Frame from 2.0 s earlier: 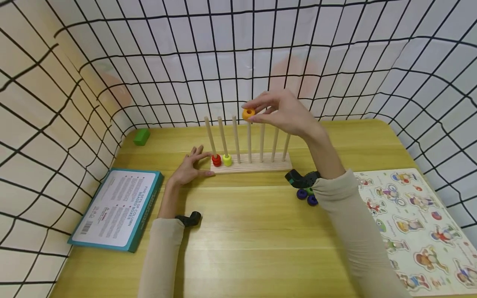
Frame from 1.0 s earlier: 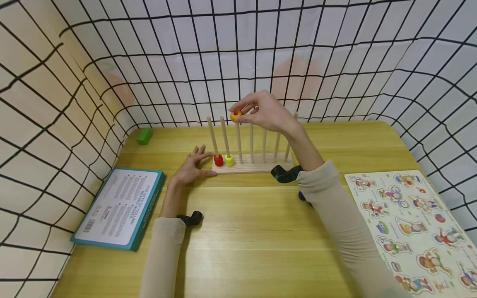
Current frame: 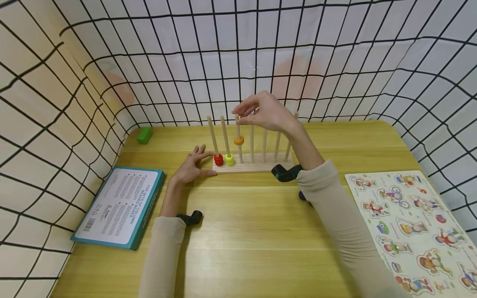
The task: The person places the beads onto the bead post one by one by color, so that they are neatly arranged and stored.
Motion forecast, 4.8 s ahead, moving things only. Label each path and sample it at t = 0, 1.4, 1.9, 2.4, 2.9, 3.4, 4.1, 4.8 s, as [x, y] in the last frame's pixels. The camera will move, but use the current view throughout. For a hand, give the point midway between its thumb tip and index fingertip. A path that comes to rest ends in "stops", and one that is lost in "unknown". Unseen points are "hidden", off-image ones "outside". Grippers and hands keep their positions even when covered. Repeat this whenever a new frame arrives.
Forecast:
orange bead: hidden [321, 186] [312, 180] [310, 178] [308, 169] [303, 165] [282, 145] [244, 115]
right hand: [239, 118] [323, 184] [314, 181] [311, 178] [309, 168] [306, 164] [286, 145] [245, 117]

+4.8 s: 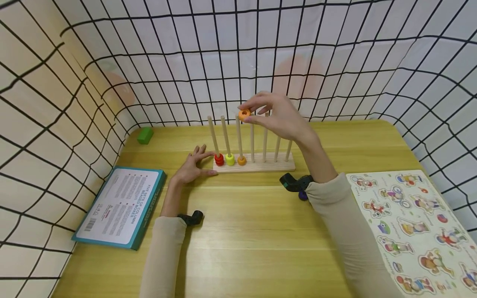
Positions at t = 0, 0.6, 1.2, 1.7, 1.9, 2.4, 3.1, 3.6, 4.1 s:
orange bead: [244, 115] [237, 115] [237, 118] [238, 119] [242, 157] stops
right hand: [245, 117] [237, 116] [237, 119] [238, 120] [245, 114] [306, 111] [318, 170] [316, 174] [313, 174]

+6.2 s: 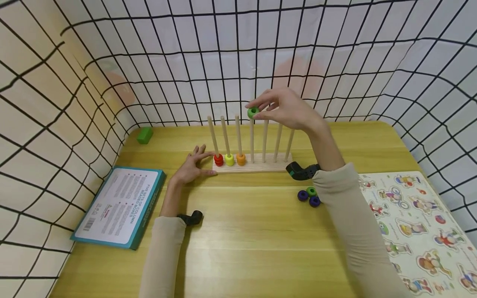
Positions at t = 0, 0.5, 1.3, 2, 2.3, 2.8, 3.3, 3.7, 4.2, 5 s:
green bead: [253, 113] [251, 115] [251, 118] [252, 161] stops
green bead: [311, 191] [311, 191] [311, 191] [311, 191] [311, 191] [311, 191] [312, 191] [309, 184] [309, 184] [301, 169]
right hand: [254, 114] [252, 115] [253, 118] [298, 114] [316, 143] [312, 181] [311, 189] [310, 184] [311, 184] [304, 168]

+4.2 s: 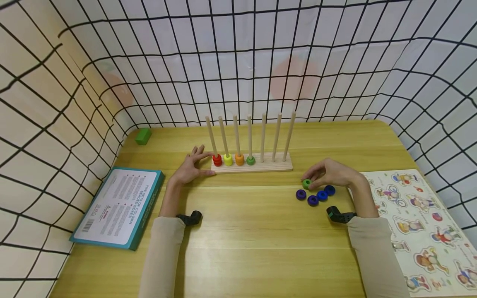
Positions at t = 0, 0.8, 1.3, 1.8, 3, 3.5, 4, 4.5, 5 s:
green bead: [306, 183] [299, 168] [281, 136] [255, 112] [248, 118] [251, 156] stops
right hand: [308, 183] [302, 168] [284, 137] [257, 113] [250, 120] [275, 114] [302, 174] [302, 191] [297, 189]

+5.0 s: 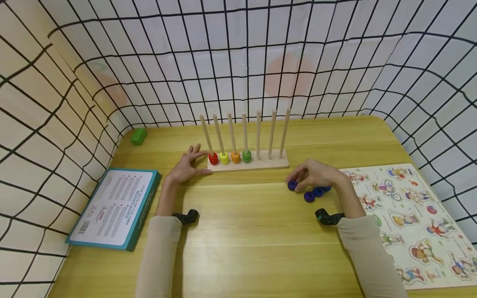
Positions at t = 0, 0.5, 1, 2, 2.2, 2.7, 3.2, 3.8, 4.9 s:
dark purple bead: [292, 185] [288, 182] [283, 152] [261, 108] [259, 108] [258, 110] [257, 158] stops
right hand: [293, 186] [291, 182] [285, 154] [263, 107] [261, 108] [262, 109] [265, 111] [303, 150] [308, 199]

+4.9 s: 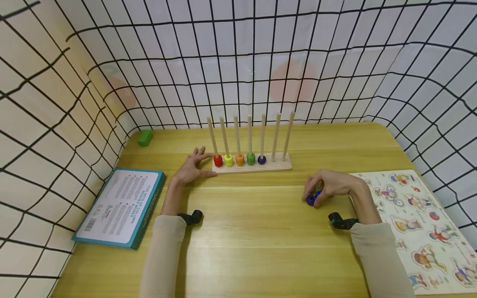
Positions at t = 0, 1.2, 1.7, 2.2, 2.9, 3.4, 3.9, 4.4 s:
dark purple bead: [311, 199] [295, 179] [292, 142] [269, 113] [263, 114] [263, 117] [262, 124] [262, 156]
right hand: [311, 201] [296, 178] [295, 141] [271, 114] [265, 114] [264, 118] [266, 118] [310, 124]

